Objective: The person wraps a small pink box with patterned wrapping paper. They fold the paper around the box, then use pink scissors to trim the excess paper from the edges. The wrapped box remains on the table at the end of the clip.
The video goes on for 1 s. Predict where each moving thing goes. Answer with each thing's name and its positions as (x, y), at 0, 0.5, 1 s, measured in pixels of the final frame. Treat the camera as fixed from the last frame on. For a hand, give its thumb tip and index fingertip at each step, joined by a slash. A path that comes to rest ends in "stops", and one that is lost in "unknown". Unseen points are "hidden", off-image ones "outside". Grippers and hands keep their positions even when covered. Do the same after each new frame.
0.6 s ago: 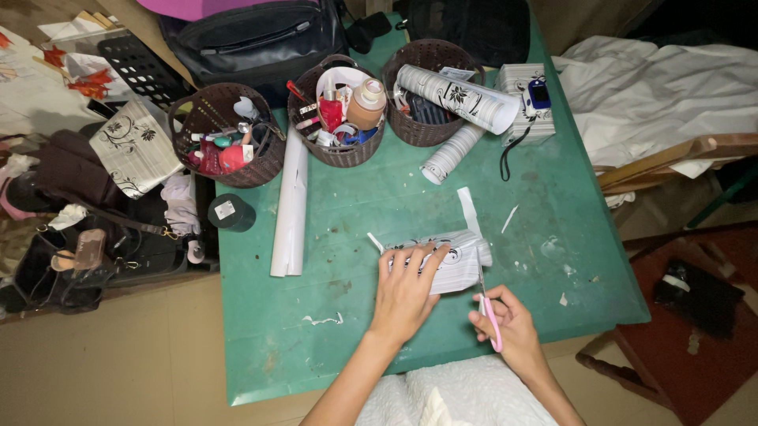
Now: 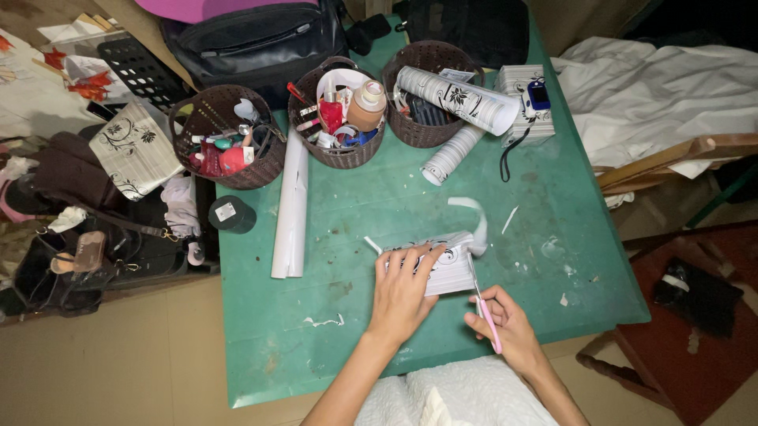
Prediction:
left hand: (434, 296)/(442, 246) (434, 299)/(445, 251) (431, 277)/(450, 246)
right hand: (469, 316)/(478, 308) (473, 308)/(481, 301) (469, 301)/(472, 301)

